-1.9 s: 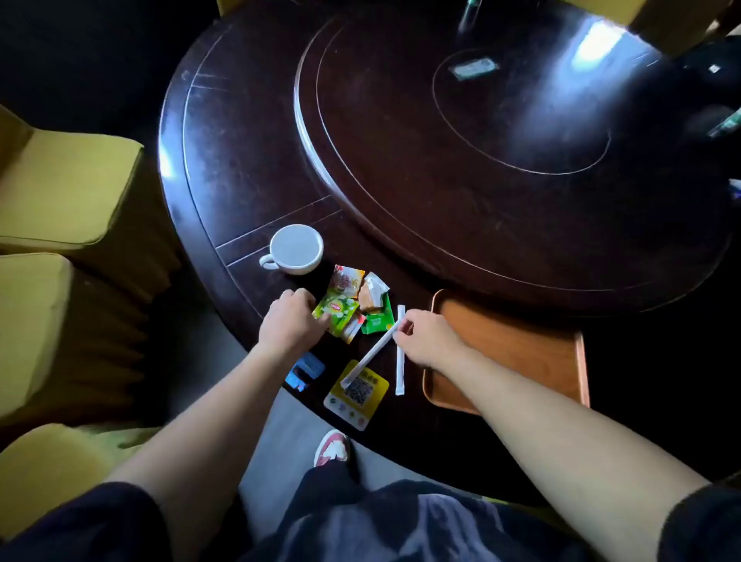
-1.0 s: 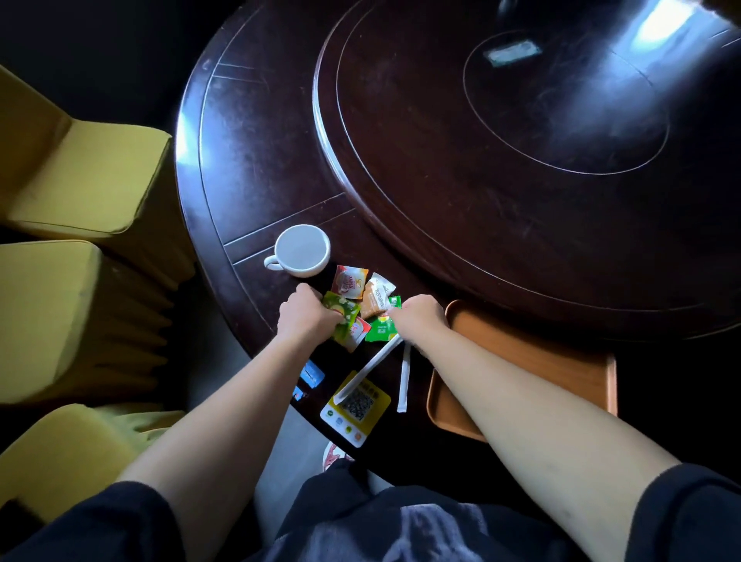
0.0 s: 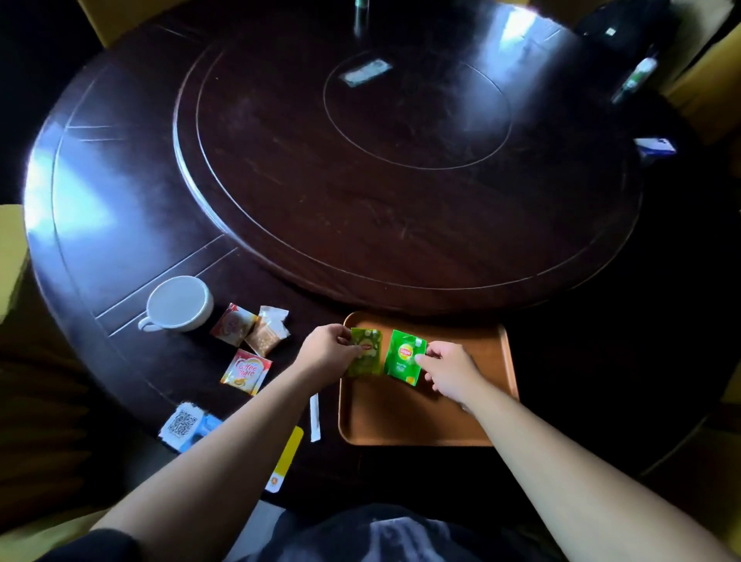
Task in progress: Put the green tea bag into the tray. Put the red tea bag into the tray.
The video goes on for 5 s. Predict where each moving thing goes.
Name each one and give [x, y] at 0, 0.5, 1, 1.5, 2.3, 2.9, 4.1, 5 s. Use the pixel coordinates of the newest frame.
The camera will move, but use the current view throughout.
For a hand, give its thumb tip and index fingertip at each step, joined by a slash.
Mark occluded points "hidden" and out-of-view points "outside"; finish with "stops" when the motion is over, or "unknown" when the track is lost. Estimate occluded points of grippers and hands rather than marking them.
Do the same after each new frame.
light green tea bag: [365, 351] [371, 348] [369, 331] stops
dark green tea bag: [405, 356] [404, 353] [403, 337] stops
red Coffee-mate packet: [247, 371] [247, 371] [247, 371] [247, 371] [247, 369] [198, 385] [379, 382] [374, 375]
red Coffee-mate packet: [234, 324] [234, 324] [234, 324] [234, 324] [234, 324] [225, 326] [415, 385] [408, 378]
left hand: [368, 350]/[357, 343] [372, 380]/[376, 359] [379, 382]/[378, 355] [381, 364]/[372, 351] [254, 380]/[225, 371] [199, 393]/[189, 394] [378, 380]/[364, 381] [387, 424]/[388, 389]
right hand: [418, 361]/[421, 369] [404, 373]/[406, 348] [409, 353]/[405, 329] [406, 358]/[406, 331] [254, 344]/[264, 337] [228, 333]/[241, 308] [422, 384]/[426, 389] [412, 395]/[407, 377]

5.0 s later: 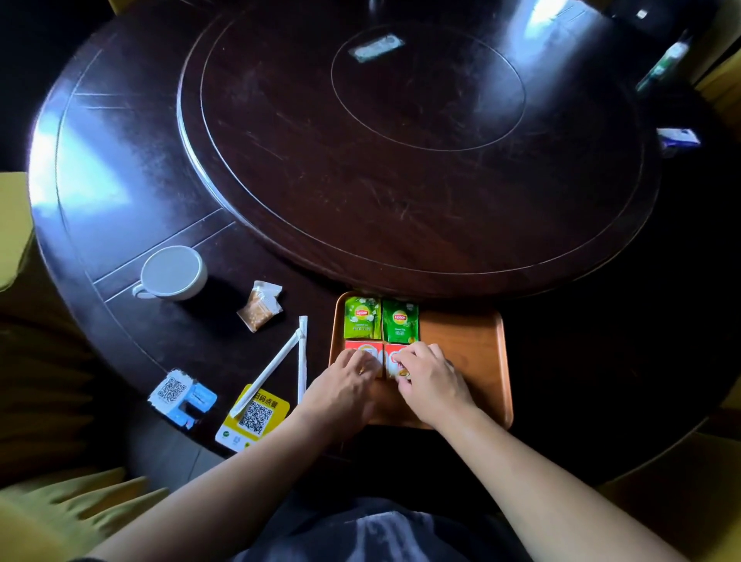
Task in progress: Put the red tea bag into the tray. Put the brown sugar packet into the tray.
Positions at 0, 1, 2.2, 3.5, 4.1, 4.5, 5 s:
brown sugar packet: [258, 309] [258, 309] [250, 313] [362, 395] [363, 390] [362, 390] [356, 401]
brown sugar packet: [267, 292] [267, 292] [259, 303] [402, 398] [397, 391] [395, 393] hidden
left hand: [373, 403]/[376, 370] [316, 342]/[310, 340] [245, 323]/[247, 322] [368, 393]/[348, 370] [371, 443]/[372, 401] [371, 449]/[372, 400] [334, 393]/[327, 381]
right hand: [400, 377]/[396, 359] [368, 353]/[371, 345] [257, 321]/[248, 311] [409, 399]/[413, 380] [398, 415]/[391, 393] [392, 411]/[389, 390] [363, 391]/[368, 381]

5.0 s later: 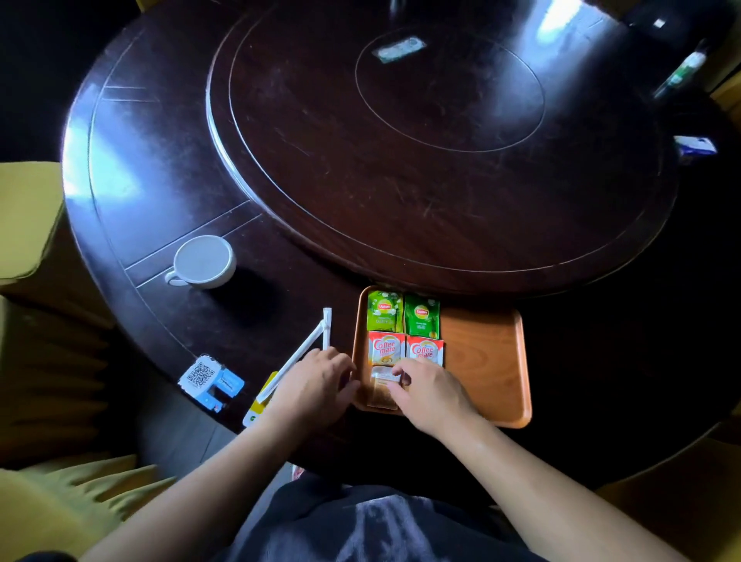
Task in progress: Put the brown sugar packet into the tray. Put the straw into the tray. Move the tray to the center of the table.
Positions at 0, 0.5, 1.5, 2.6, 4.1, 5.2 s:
paper-wrapped straw: [292, 360] [298, 351] [312, 335] [462, 362] [476, 220] [476, 220]
paper-wrapped straw: [326, 331] [321, 355] [351, 344] [503, 369] [497, 225] [497, 225]
brown tray: [442, 357] [442, 357] [442, 357] [442, 357] [441, 357] [401, 336]
left hand: [361, 381]/[354, 371] [290, 360]/[280, 360] [309, 346]/[306, 347] [472, 381]/[473, 345] [389, 334]/[367, 315] [304, 321]/[318, 306]
right hand: [390, 381]/[393, 372] [321, 355]/[335, 360] [346, 353]/[354, 348] [507, 368]/[505, 351] [517, 353]/[529, 334] [491, 341]/[495, 326]

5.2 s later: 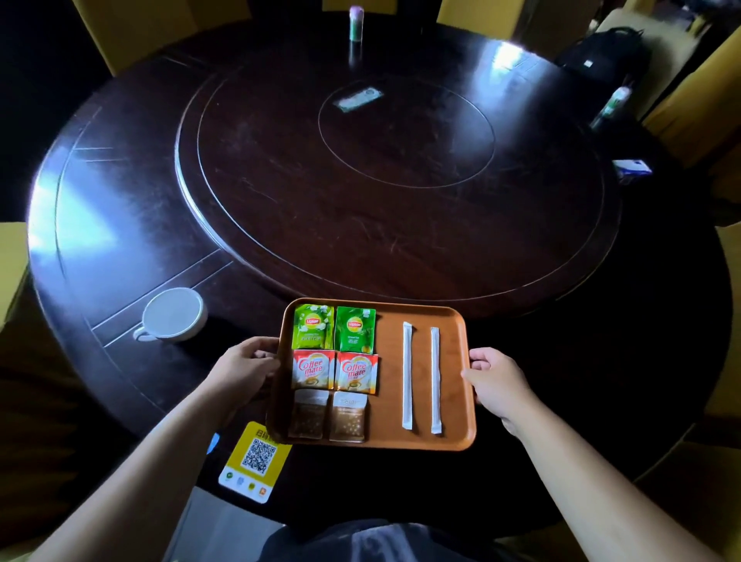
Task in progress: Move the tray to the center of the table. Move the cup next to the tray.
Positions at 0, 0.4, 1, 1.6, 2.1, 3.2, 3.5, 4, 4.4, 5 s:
brown tray: [374, 373] [393, 301] [415, 249] stops
white cup: [175, 314] [175, 314] [175, 314] [175, 314] [175, 314] [174, 316] [188, 310] [281, 235] [312, 225] [313, 226]
left hand: [276, 368]/[289, 351] [309, 288]/[317, 278] [349, 235]/[354, 231] [349, 242]/[349, 242] [283, 324]/[281, 328] [141, 331]/[145, 334] [152, 320]/[153, 326] [252, 243]/[251, 247] [287, 232]/[287, 237] [291, 235]/[289, 228]
right hand: [462, 369]/[466, 353] [477, 301]/[476, 288] [480, 249]/[489, 241] [469, 253]/[481, 245] [418, 291]/[424, 283] [311, 330]/[312, 285] [311, 330]/[312, 284] [333, 312]/[327, 289] [333, 318]/[327, 290] [346, 317]/[345, 296]

